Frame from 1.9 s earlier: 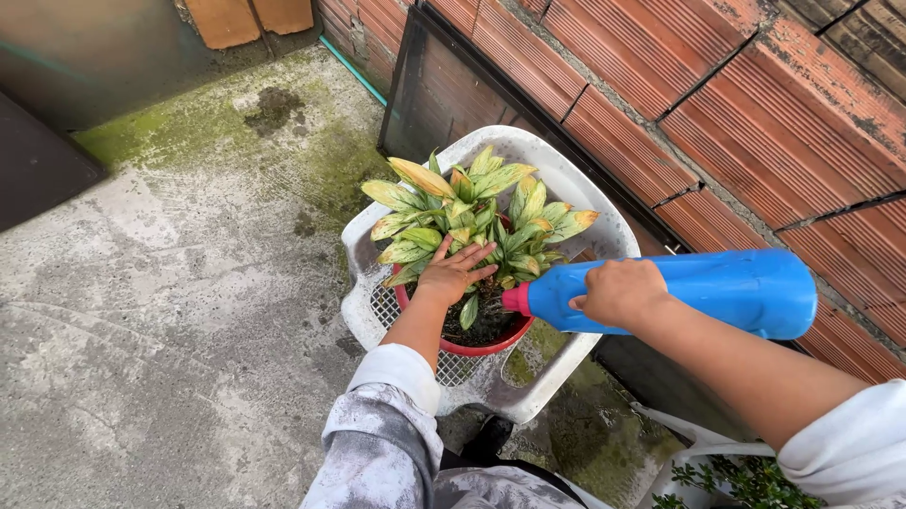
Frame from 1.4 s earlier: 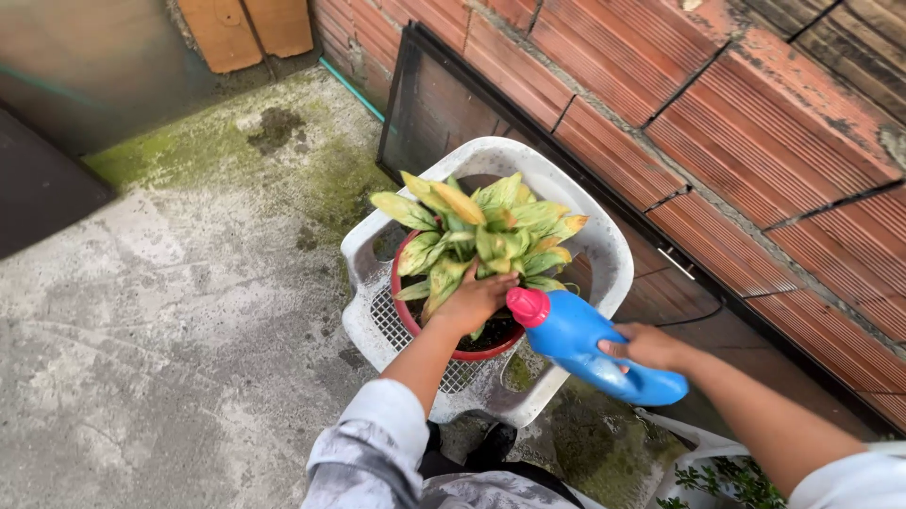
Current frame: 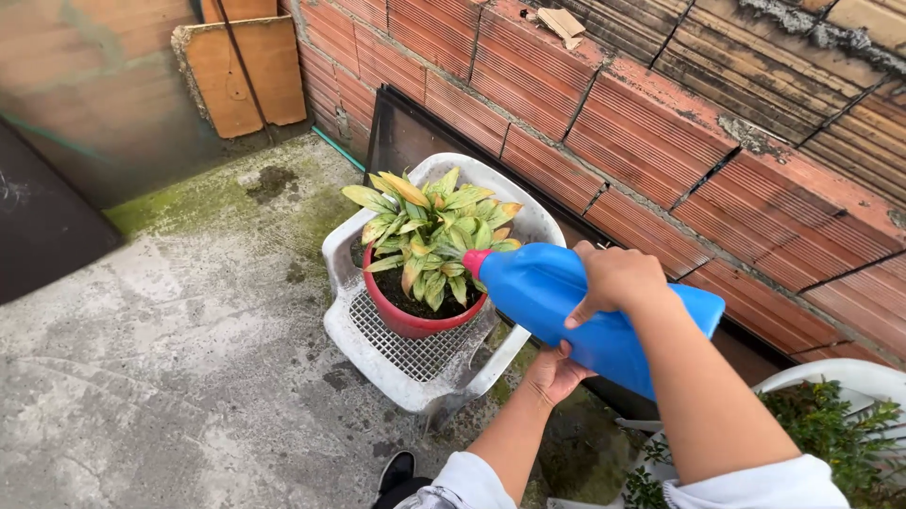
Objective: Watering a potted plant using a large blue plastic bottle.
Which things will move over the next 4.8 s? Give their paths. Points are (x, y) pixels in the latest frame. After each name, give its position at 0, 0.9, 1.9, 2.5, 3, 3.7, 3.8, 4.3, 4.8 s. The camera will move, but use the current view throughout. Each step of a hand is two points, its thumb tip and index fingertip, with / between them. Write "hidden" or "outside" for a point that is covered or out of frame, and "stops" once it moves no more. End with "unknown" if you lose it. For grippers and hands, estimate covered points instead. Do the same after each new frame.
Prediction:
large blue plastic bottle with pink cap: (595, 311) (567, 324) (631, 279) (589, 259) (548, 256) (555, 288) (561, 299) (560, 318) (556, 345)
left hand: (563, 342)/(581, 317) (541, 355)/(566, 340) (594, 305)/(620, 292) (557, 282)/(577, 272) (531, 285)/(542, 275) (535, 313)/(545, 295) (538, 319)/(545, 302) (532, 331)/(527, 306) (517, 354)/(541, 343)
right hand: (572, 334)/(580, 250) (530, 344)/(546, 282) (585, 292)/(605, 224) (546, 272)/(557, 208) (510, 275)/(507, 216) (542, 305)/(562, 240) (552, 313)/(577, 248) (563, 329)/(584, 274) (525, 344)/(553, 288)

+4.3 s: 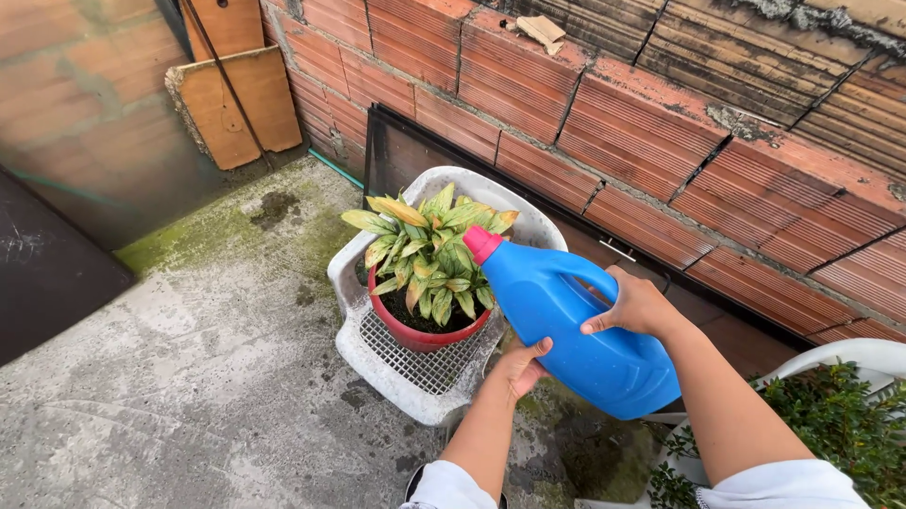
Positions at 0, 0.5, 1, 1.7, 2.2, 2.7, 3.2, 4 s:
large blue plastic bottle with pink cap: (578, 325) (576, 353) (608, 354) (621, 321) (558, 296) (561, 314) (593, 334) (459, 335)
left hand: (551, 340)/(542, 314) (538, 364)/(559, 350) (565, 358)/(589, 352) (579, 334)/(600, 324) (522, 317)/(540, 303) (529, 336)/(548, 321) (560, 357)/(572, 338) (443, 359)/(424, 301)
right hand: (582, 336)/(597, 278) (547, 356)/(568, 296) (571, 349)/(603, 294) (582, 326)/(611, 272) (521, 311)/(535, 252) (526, 330)/(535, 270) (559, 347)/(571, 289) (480, 352)/(477, 306)

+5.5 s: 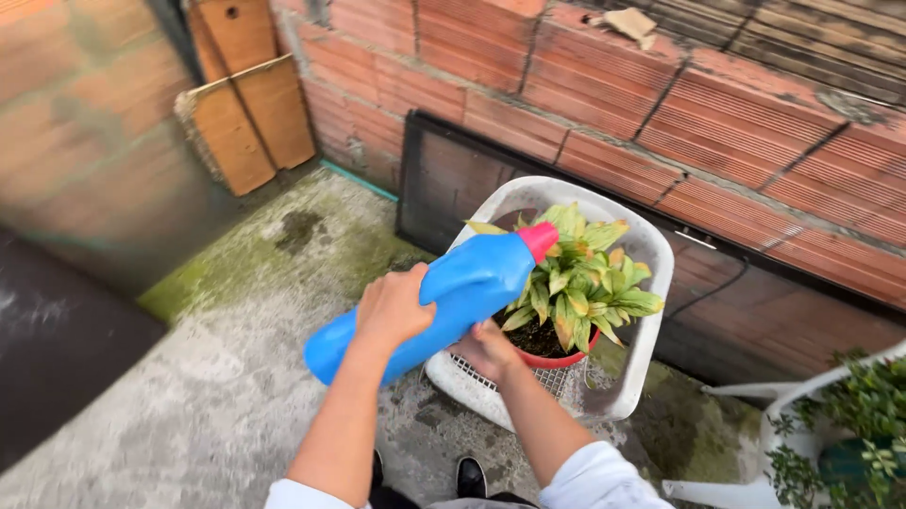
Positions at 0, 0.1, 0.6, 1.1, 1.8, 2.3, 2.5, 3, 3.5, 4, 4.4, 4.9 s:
large blue plastic bottle with pink cap: (425, 307) (416, 299) (393, 244) (404, 238) (410, 210) (419, 205) (412, 217) (409, 255) (396, 256) (410, 250) (389, 249) (332, 257)
left hand: (429, 298)/(421, 273) (424, 287)/(421, 263) (420, 211)/(427, 204) (443, 203)/(442, 202) (449, 162)/(447, 169) (461, 164)/(460, 170) (439, 183)/(436, 181) (403, 222)/(397, 222) (414, 213)/(417, 210) (437, 207)/(439, 210) (416, 206)/(416, 210) (353, 207)/(356, 210)
right hand: (480, 326)/(452, 297) (472, 320)/(442, 284) (434, 275)/(433, 259) (436, 269)/(434, 262) (442, 235)/(446, 228) (439, 238)/(437, 229) (438, 245)/(444, 236) (436, 294)/(456, 261) (430, 279)/(435, 266) (440, 276)/(437, 265) (423, 274)/(421, 265) (373, 278)/(368, 272)

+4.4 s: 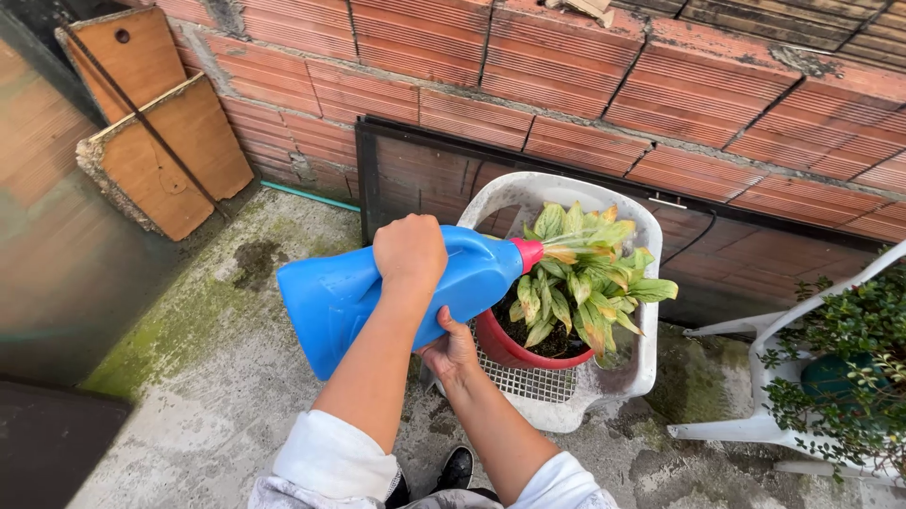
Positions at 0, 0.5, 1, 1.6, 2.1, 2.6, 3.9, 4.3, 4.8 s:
large blue plastic bottle with pink cap: (401, 290) (339, 312) (309, 321) (349, 317) (429, 314) (500, 345) (869, 368) (840, 308) (844, 302)
left hand: (426, 241)/(426, 244) (357, 256)/(359, 258) (322, 266)/(326, 268) (367, 265)/(370, 267) (432, 310)/(424, 292) (536, 342)/(506, 347) (503, 290)/(492, 283) (554, 268)/(528, 244) (612, 316)/(612, 281)
right hand: (444, 309)/(430, 293) (389, 324)/(374, 313) (358, 333)/(346, 320) (394, 330)/(385, 317) (467, 322)/(468, 310) (500, 369)/(520, 339) (760, 352)/(793, 327) (725, 295)/(761, 279) (724, 286)/(765, 278)

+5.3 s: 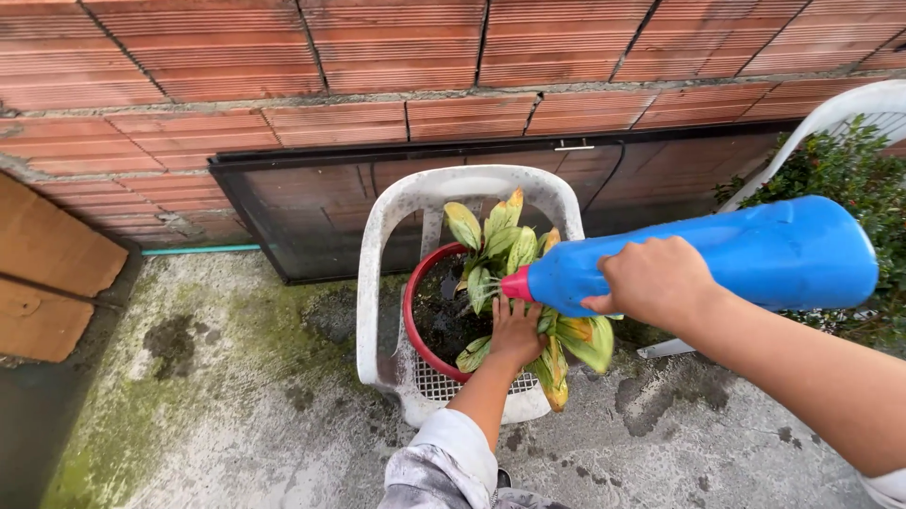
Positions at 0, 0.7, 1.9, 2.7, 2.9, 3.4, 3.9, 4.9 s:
large blue plastic bottle with pink cap: (701, 264) (635, 245) (604, 232) (627, 292) (649, 295) (655, 337) (665, 311) (635, 250)
left hand: (546, 338)/(538, 298) (539, 340)/(536, 300) (539, 340)/(536, 300) (516, 326)/(527, 289) (521, 340)/(529, 288) (536, 367)/(552, 313) (550, 371)/(548, 325) (546, 370)/(550, 322)
right hand: (588, 314)/(634, 289) (537, 287)/(572, 264) (516, 290)/(542, 265) (651, 270)/(662, 296) (688, 284)/(685, 302) (630, 319)/(641, 320) (583, 341)/(599, 319) (555, 303)/(568, 283)

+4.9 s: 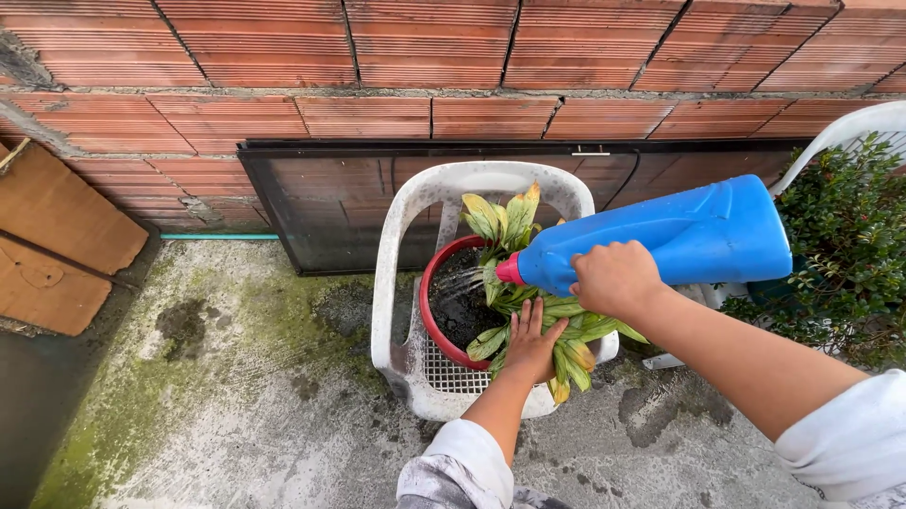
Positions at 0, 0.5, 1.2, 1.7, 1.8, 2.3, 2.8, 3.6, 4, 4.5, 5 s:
large blue plastic bottle with pink cap: (655, 245) (662, 235) (649, 306) (718, 337) (751, 345) (802, 324) (729, 251) (699, 221) (694, 247) (674, 300) (768, 374)
left hand: (559, 365)/(565, 318) (558, 364)/(565, 317) (529, 356)/(560, 310) (546, 352)/(560, 310) (546, 351)/(559, 311) (549, 340)/(558, 309) (543, 350)/(552, 316) (536, 346)/(552, 315) (521, 329)/(540, 297) (470, 260)/(409, 233) (690, 382)/(675, 355)
right hand: (575, 293)/(588, 275) (578, 269)/(594, 255) (668, 276)/(676, 301) (699, 322)/(714, 328) (692, 337)/(717, 340) (687, 356)/(712, 339) (628, 314)/(648, 300) (612, 291)/(628, 277) (611, 266)/(638, 253) (681, 266)/(690, 291) (684, 328)/(715, 334)

